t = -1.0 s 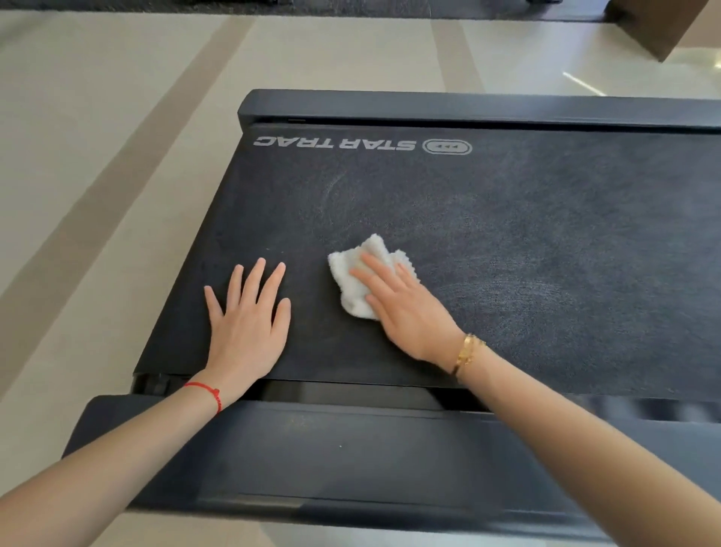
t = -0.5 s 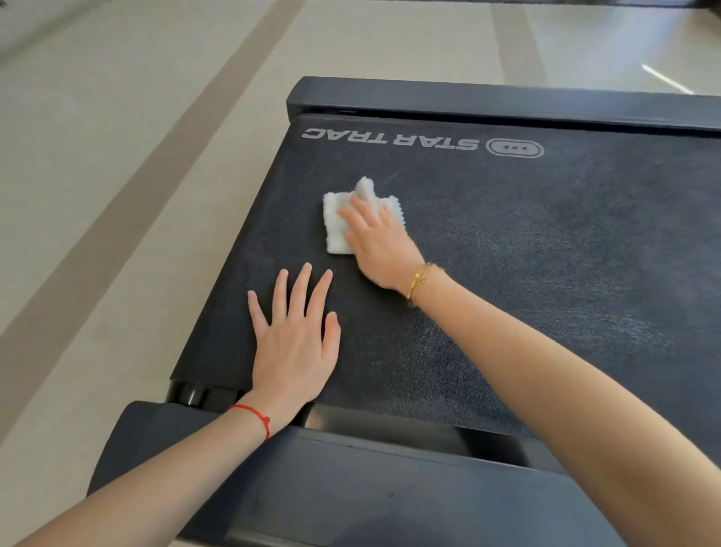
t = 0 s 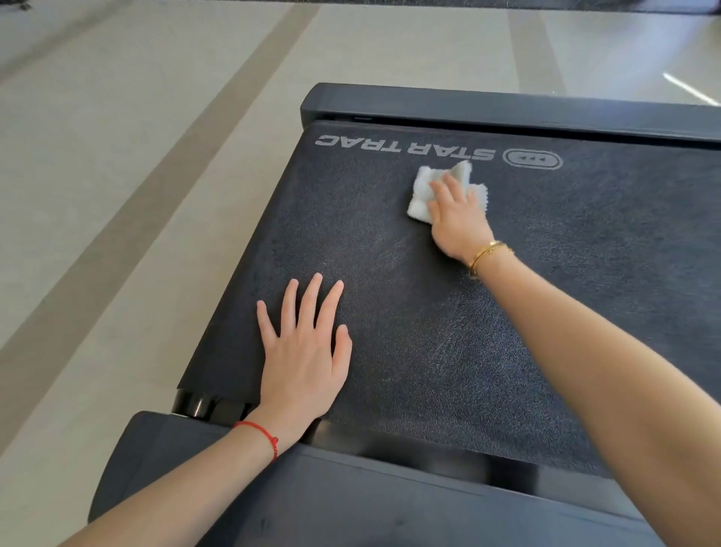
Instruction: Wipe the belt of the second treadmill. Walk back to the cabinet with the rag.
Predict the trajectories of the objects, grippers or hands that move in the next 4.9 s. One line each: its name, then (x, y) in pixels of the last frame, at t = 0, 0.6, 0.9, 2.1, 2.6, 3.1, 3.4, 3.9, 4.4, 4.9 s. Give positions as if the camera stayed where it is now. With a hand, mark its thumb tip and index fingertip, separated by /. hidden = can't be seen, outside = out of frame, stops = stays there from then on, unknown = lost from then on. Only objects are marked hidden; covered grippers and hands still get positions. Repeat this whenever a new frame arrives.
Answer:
white knitted rag: (446, 194) (548, 244) (447, 350) (516, 363) (478, 345) (495, 97) hidden hidden hidden hidden
left hand: (341, 326)/(337, 286) (340, 329)/(337, 288) (339, 329)/(337, 288) (410, 355)/(409, 311) (376, 339)/(377, 317) (18, 105)/(67, 98) unknown
right hand: (437, 204)/(435, 187) (538, 259)/(538, 238) (449, 375)/(430, 334) (526, 379)/(553, 362) (493, 355)/(505, 319) (557, 88)/(565, 33) unknown

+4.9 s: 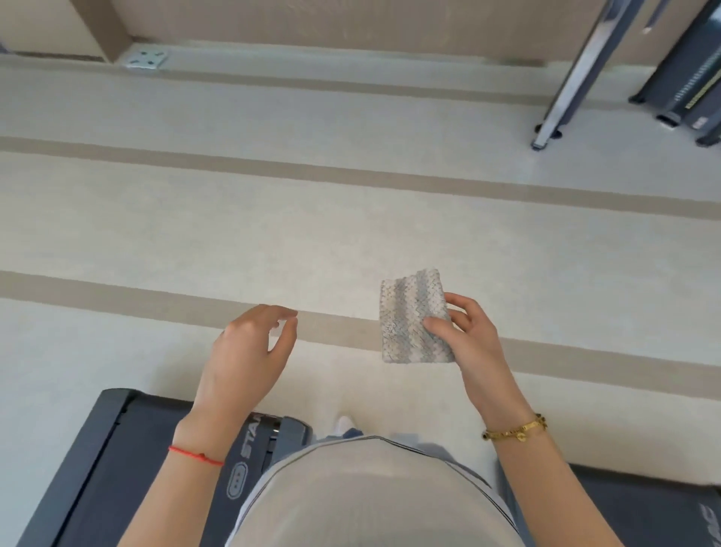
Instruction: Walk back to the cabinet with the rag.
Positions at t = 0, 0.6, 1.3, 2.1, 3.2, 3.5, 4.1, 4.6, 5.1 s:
white knitted rag: (415, 318) (293, 157) (179, 64) outside outside outside outside outside outside
left hand: (287, 320)/(293, 316) (199, 165)/(203, 165) (109, 79)/(112, 82) outside outside outside outside outside outside
right hand: (425, 321)/(437, 296) (297, 155)/(304, 141) (181, 61)/(182, 51) outside outside outside outside outside outside

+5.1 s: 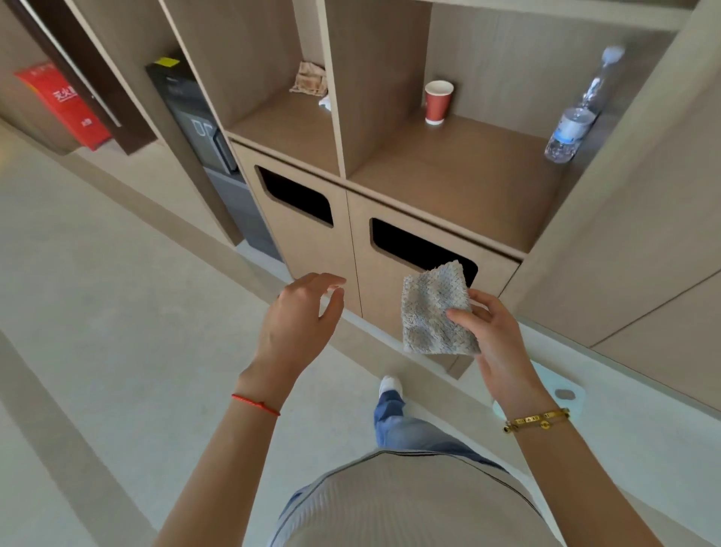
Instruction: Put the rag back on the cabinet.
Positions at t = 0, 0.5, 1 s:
white knitted rag: (438, 310) (453, 176) (457, 184)
left hand: (337, 288)/(342, 277) (376, 162)/(382, 162) (408, 163)/(415, 163)
right hand: (446, 311)/(458, 291) (459, 175)/(475, 164) (462, 182)/(480, 175)

